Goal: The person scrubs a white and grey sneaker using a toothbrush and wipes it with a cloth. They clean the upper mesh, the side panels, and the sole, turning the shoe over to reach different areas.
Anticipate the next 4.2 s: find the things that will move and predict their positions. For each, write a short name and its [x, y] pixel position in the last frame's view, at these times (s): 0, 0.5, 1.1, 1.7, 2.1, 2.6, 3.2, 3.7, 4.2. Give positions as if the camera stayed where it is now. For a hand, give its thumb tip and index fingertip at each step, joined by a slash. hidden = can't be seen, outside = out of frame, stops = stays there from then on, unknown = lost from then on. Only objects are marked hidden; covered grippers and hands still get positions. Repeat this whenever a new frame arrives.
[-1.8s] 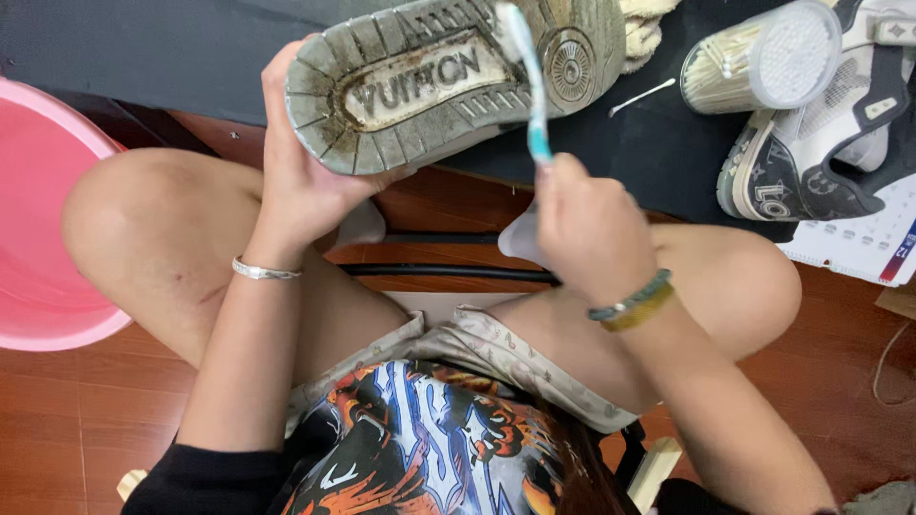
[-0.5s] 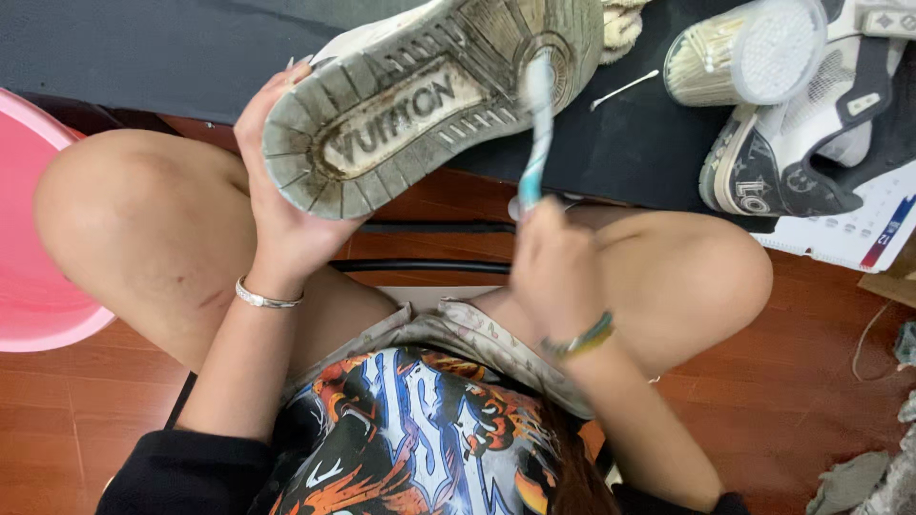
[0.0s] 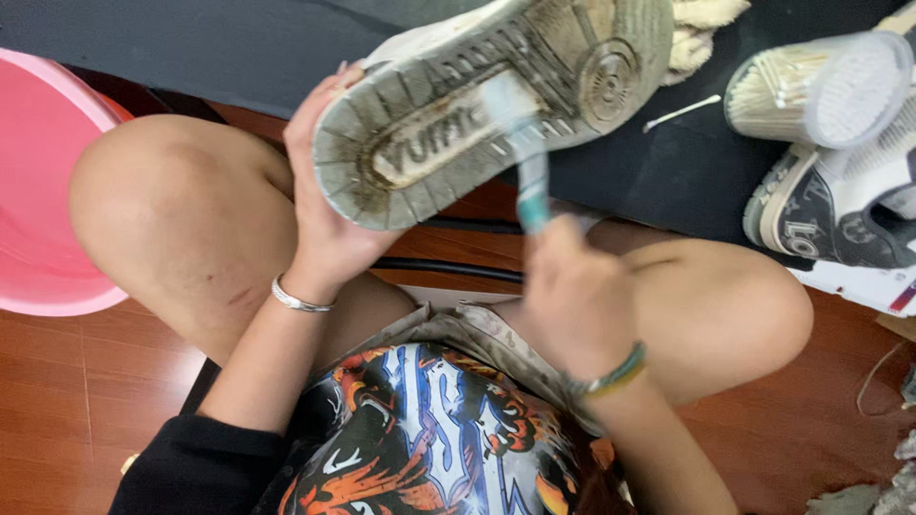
white and grey sneaker: [490, 103] [474, 103] [473, 100] [466, 109] [471, 106] [471, 114] stops
white and teal toothbrush: [532, 189] [500, 184] [505, 210] [537, 168] [481, 211] [541, 147] [508, 173] [510, 170] [450, 223]
right hand: [525, 245]/[534, 257] [496, 244]/[500, 257] [505, 249]/[511, 265] [524, 229]/[533, 254] [506, 253]/[513, 266] [523, 207]/[526, 229] [505, 229]/[501, 243] [500, 225]/[507, 245] [483, 262]/[498, 274]

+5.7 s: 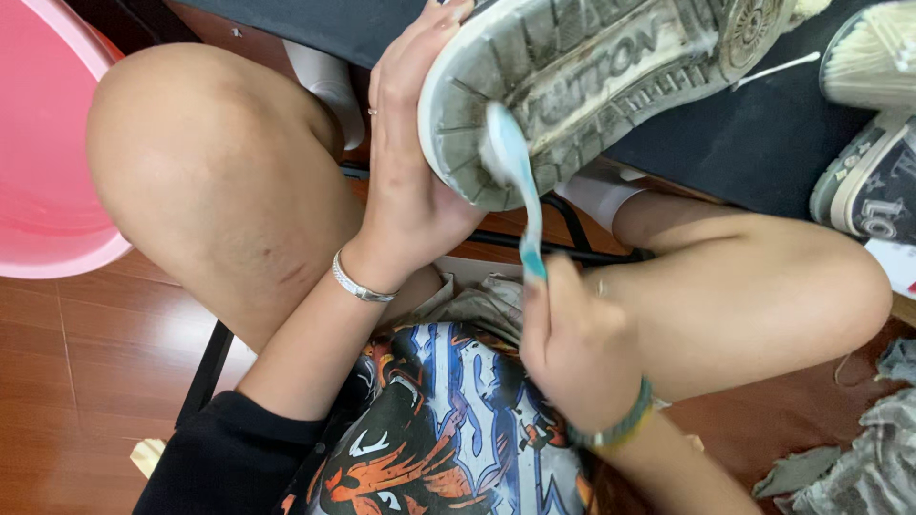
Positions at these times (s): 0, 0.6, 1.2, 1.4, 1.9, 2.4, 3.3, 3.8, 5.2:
white and grey sneaker: [601, 72] [599, 63] [600, 69] [596, 74] [601, 75] [612, 65] [630, 50] [624, 49] [631, 22]
white and teal toothbrush: [532, 232] [556, 246] [554, 250] [650, 125] [628, 171] [562, 172] [581, 192] outside outside
left hand: [521, 146]/[446, 39] [524, 154]/[443, 40] [521, 153]/[451, 41] [523, 156]/[452, 42] [520, 145]/[451, 37] [523, 150]/[460, 29] [536, 152]/[476, 16] [542, 161]/outside [540, 144]/outside
right hand: [531, 277]/[542, 287] [545, 275]/[560, 293] [556, 284]/[567, 284] [606, 215]/[612, 234] [615, 245]/[609, 261] [574, 235]/[587, 252] [588, 248]/[612, 267] outside outside

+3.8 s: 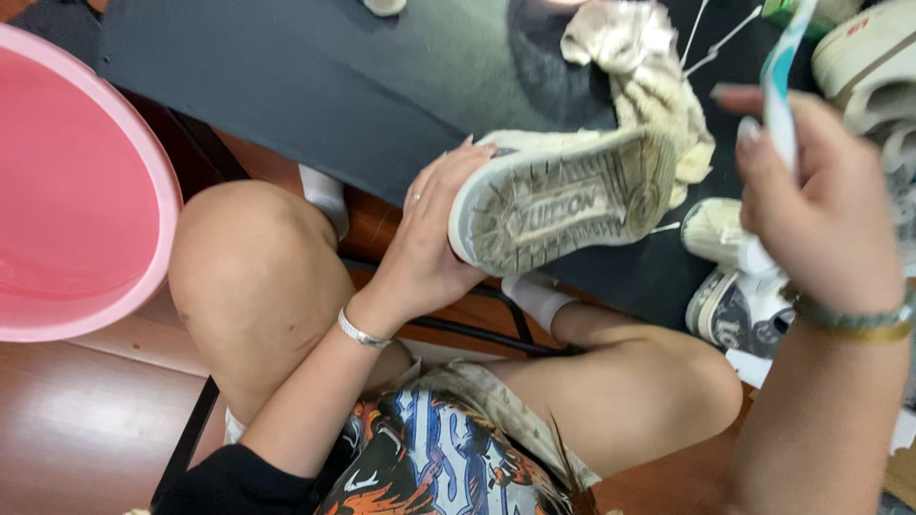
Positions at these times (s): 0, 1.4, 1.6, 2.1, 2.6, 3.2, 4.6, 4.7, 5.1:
white and grey sneaker: [561, 200] [565, 186] [567, 190] [582, 205] [582, 208] [566, 234] [572, 214] [572, 216] [564, 216]
white and teal toothbrush: [776, 86] outside outside [754, 145] [591, 269] [614, 269] [524, 308] [580, 283] [505, 322]
left hand: [510, 261]/[492, 158] [509, 250]/[494, 147] [508, 253]/[492, 148] [527, 259]/[508, 148] [521, 263]/[495, 172] [511, 288]/[479, 208] [513, 278]/[468, 193] stops
right hand: [739, 141]/[729, 119] outside [816, 10]/[794, 15] [785, 188]/[766, 181] [607, 326]/[595, 304] [605, 305]/[601, 313] [548, 347]/[552, 345] [583, 319]/[587, 329] [541, 354]/[551, 359]

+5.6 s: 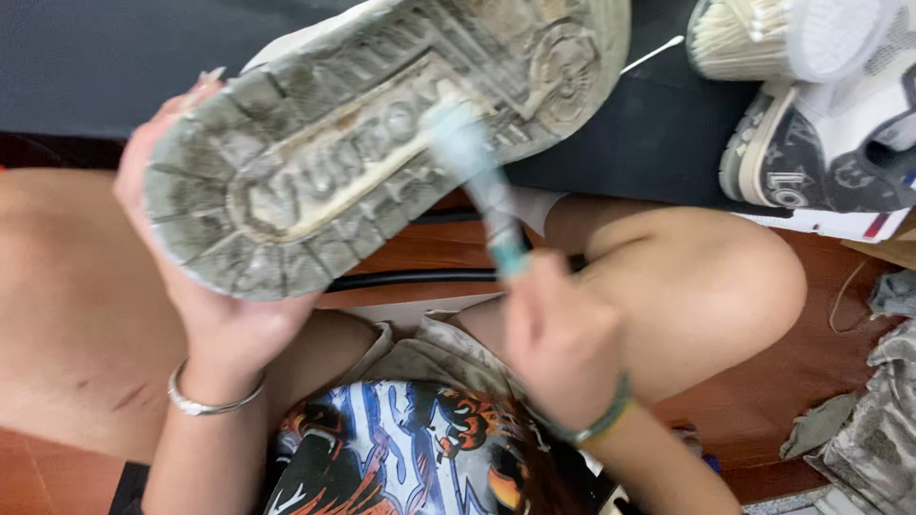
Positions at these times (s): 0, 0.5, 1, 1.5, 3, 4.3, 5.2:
white and grey sneaker: [389, 129] [394, 132] [387, 141] [391, 141] [377, 126] [398, 150] [411, 149]
white and teal toothbrush: [498, 226] [575, 161] [606, 135] [497, 157] [633, 144] [552, 201] [519, 160]
left hand: [354, 239]/[192, 136] [357, 252]/[199, 133] [337, 238]/[197, 126] [342, 236]/[202, 129] [318, 263]/[243, 198] [355, 249]/[193, 159] [368, 242]/[214, 155]
right hand: [539, 272]/[544, 272] [582, 228]/[586, 241] [599, 190]/[598, 205] [557, 204]/[572, 221] [612, 202]/[609, 219] [531, 258]/[536, 267] [528, 217]/[540, 228]

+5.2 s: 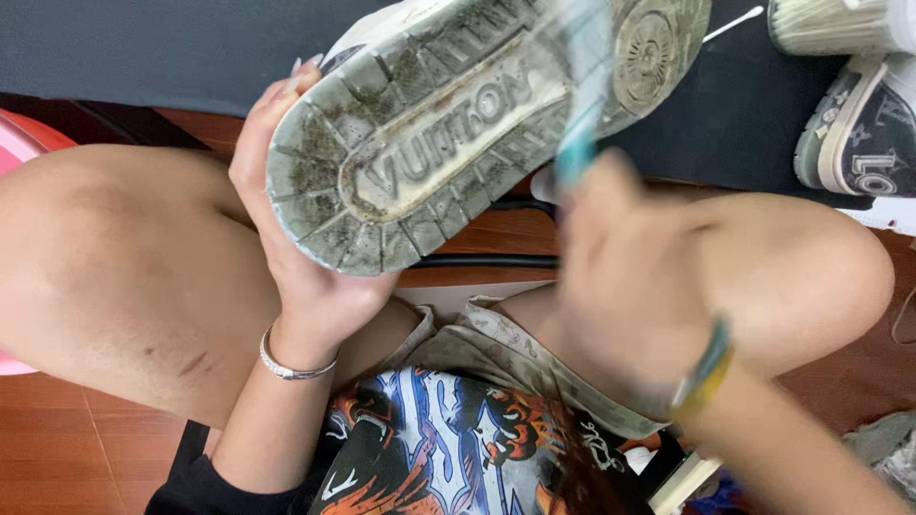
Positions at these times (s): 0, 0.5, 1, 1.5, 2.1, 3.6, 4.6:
white and grey sneaker: [484, 112] [493, 107] [502, 98] [490, 100] [490, 106] [479, 96] [471, 92]
white and teal toothbrush: [582, 129] [578, 156] [607, 125] [649, 84] [632, 189] [511, 248] [592, 115]
left hand: [431, 211]/[293, 114] [443, 213]/[303, 110] [442, 213]/[308, 109] [441, 217]/[309, 107] [462, 220]/[315, 117] [451, 193]/[320, 103] [454, 172]/[346, 14]
right hand: [591, 188]/[602, 200] [653, 122]/[663, 153] [627, 171]/[647, 182] [619, 147]/[633, 173] [606, 257]/[625, 274] [517, 279]/[543, 297] [581, 185]/[602, 209]

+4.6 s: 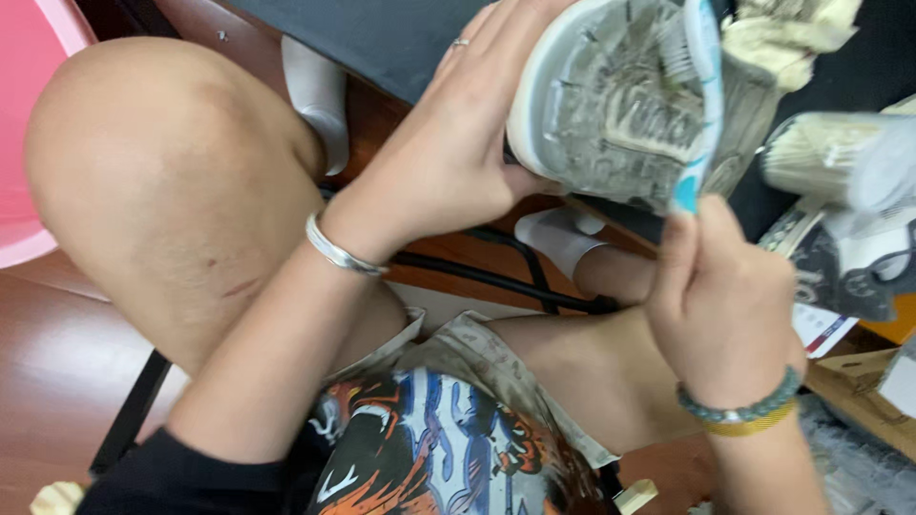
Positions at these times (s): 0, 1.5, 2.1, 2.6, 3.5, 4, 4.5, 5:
white and grey sneaker: [641, 107] [748, 23] [746, 25] [742, 24] [739, 34] [732, 32] [731, 26] [748, 18]
white and teal toothbrush: [697, 160] [851, 55] [881, 24] [861, 49] [900, 9] [832, 49] outside outside
left hand: [570, 175]/[582, 9] [620, 78]/outside [617, 76]/outside [606, 72]/outside [605, 72]/outside [595, 68]/outside [598, 65]/outside [614, 69]/outside
right hand: [672, 215]/[678, 240] [886, 38]/[859, 43] [899, 17]/[871, 28] outside/[895, 32] outside/[913, 9] outside/[899, 18] outside/[911, 19] outside

